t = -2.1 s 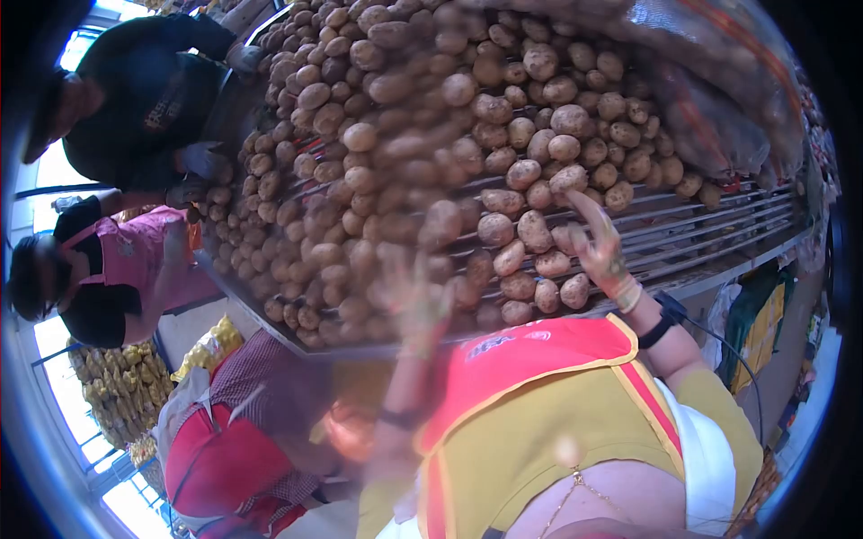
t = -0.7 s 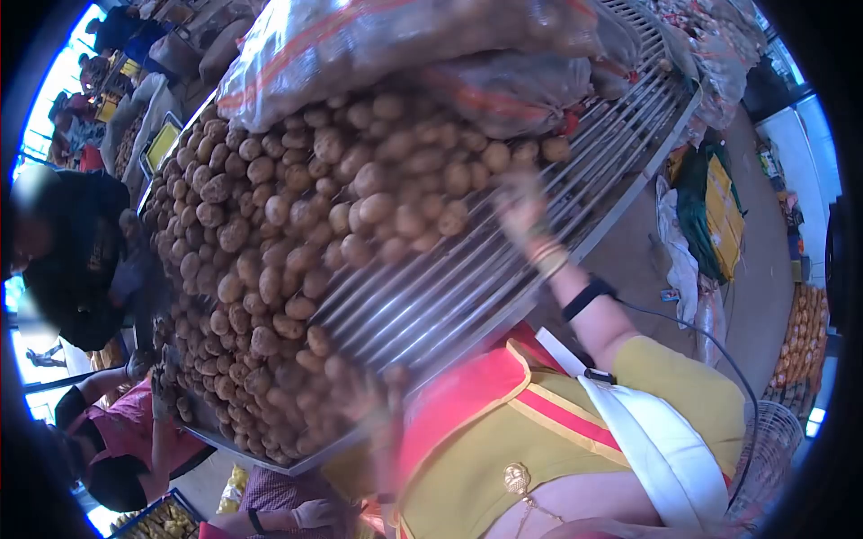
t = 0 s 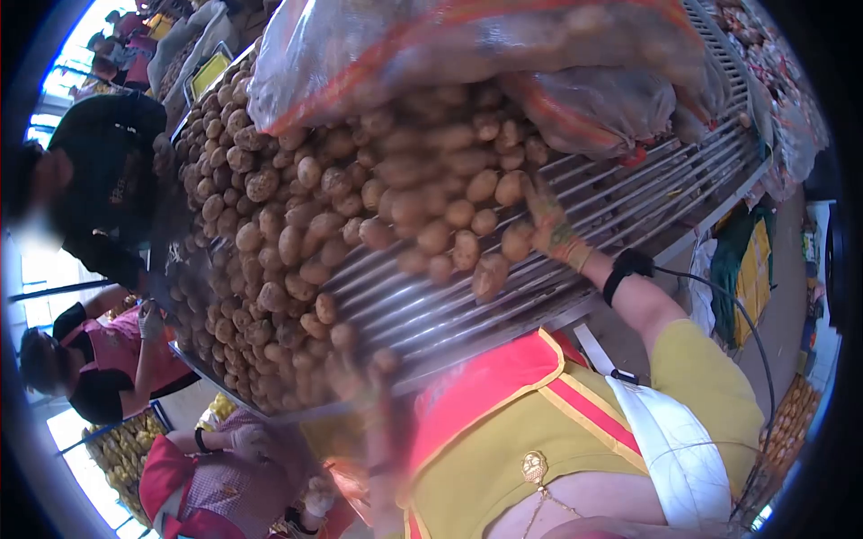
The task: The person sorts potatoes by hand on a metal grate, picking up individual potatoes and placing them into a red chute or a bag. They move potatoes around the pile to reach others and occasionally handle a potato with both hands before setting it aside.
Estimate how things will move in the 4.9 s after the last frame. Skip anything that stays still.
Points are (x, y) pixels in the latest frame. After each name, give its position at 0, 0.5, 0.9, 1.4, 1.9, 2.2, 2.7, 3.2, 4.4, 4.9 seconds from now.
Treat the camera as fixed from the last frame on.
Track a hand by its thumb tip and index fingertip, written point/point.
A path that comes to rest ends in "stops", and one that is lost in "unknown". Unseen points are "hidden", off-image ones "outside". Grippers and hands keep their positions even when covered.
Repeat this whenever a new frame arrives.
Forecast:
handful of small potatoes: hidden hidden hidden hidden hidden (448, 189) (498, 242) (533, 291) (353, 481) (344, 492)
left hand: (373, 363)/(342, 348) (431, 236)/(428, 213) (448, 213)/(437, 194) (432, 301)/(418, 289) (413, 294)/(408, 284) (375, 294)/(363, 279) (411, 357)/(405, 340) (441, 338)/(438, 321) (348, 493)/(344, 482) (357, 503)/(342, 484)
right hand: (513, 229)/(520, 178) (489, 243)/(484, 224) (499, 176)/(491, 162) (472, 221)/(481, 204) (449, 201)/(442, 189) (457, 197)/(448, 190) (486, 251)/(486, 229) (547, 270)/(525, 274) (333, 460)/(345, 465) (377, 491)/(358, 499)

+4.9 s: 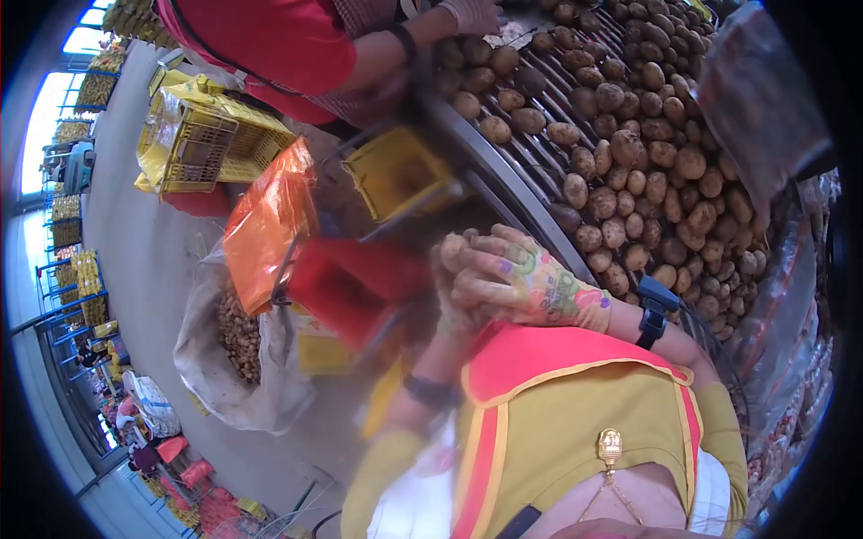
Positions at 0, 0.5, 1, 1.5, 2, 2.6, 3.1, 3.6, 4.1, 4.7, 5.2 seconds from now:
handful of small potatoes: (460, 256) (350, 300) hidden hidden hidden hidden hidden hidden hidden hidden hidden
round tan potato: hidden hidden (689, 171) (649, 189) (668, 211) (649, 235) (647, 196) (636, 224) (647, 226) (581, 239) (497, 258)
round tan potato: hidden hidden (742, 219) (734, 210) (717, 246) (667, 213) (653, 160) (643, 180) (651, 182) (577, 192) (479, 213)
round tan potato: hidden hidden hidden hidden hidden (677, 169) (664, 185) (664, 212) (668, 219) (604, 221) (517, 228)
oval brown potato: hidden hidden hidden hidden hidden hidden hidden hidden hidden (684, 93) (661, 124)
left hand: (455, 285)/(473, 249) (357, 303)/(346, 300) (670, 208)/(690, 184) (657, 201)/(648, 177) (665, 176)/(679, 211) (665, 189)/(671, 222) (679, 195)/(671, 186) (631, 154)/(658, 172) (645, 186)/(660, 189) (596, 231)/(581, 206) (461, 231)/(493, 219)
right hand: (494, 308)/(464, 285) (605, 282)/(605, 251) (660, 331)/(670, 314) (720, 218)/(734, 196) (736, 254)/(719, 225) (673, 186)/(679, 163) (692, 189)/(658, 182) (688, 218)/(690, 198) (725, 226)/(740, 215) (684, 93)/(695, 87) (688, 136)/(662, 110)

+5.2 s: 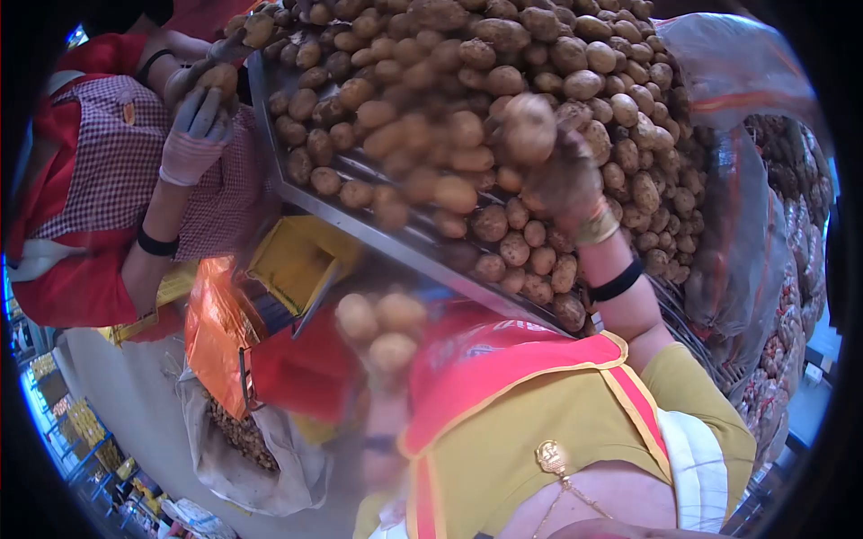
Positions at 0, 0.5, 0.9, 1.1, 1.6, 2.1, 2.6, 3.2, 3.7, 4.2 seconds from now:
round tan potato: (391, 353) (396, 354) (369, 373) (342, 365) hidden hidden hidden hidden hidden hidden
round tan potato: (357, 318) (362, 316) (332, 345) (306, 341) hidden hidden hidden hidden hidden hidden
round tan potato: (401, 314) (406, 314) (369, 336) (340, 329) hidden hidden hidden hidden hidden hidden
oval brown potato: (526, 128) (469, 163) (483, 233) (426, 268) hidden hidden hidden hidden hidden hidden
round brown potato: hidden (450, 195) (436, 202) (376, 242) hidden hidden hidden hidden hidden hidden
large oblong blemished potato: hidden hidden hidden hidden hidden hidden hidden (501, 34) (566, 110) (530, 182)
left hand: (348, 343)/(374, 317) (345, 321)/(378, 303) (316, 354)/(336, 335) (295, 349)/(315, 324) (327, 282)/(334, 269) (399, 170)/(383, 138) (420, 169)/(420, 160) (410, 84)/(400, 70) (424, 89)/(413, 60) (404, 101)/(392, 72)
right hand: (564, 128)/(522, 109) (461, 200)/(459, 160) (449, 194)/(434, 188) (400, 221)/(372, 248) (361, 271)/(349, 267) (562, 202)/(539, 192) (521, 117)/(508, 104) (473, 1)/outside (601, 116)/(561, 93) (567, 172)/(518, 165)

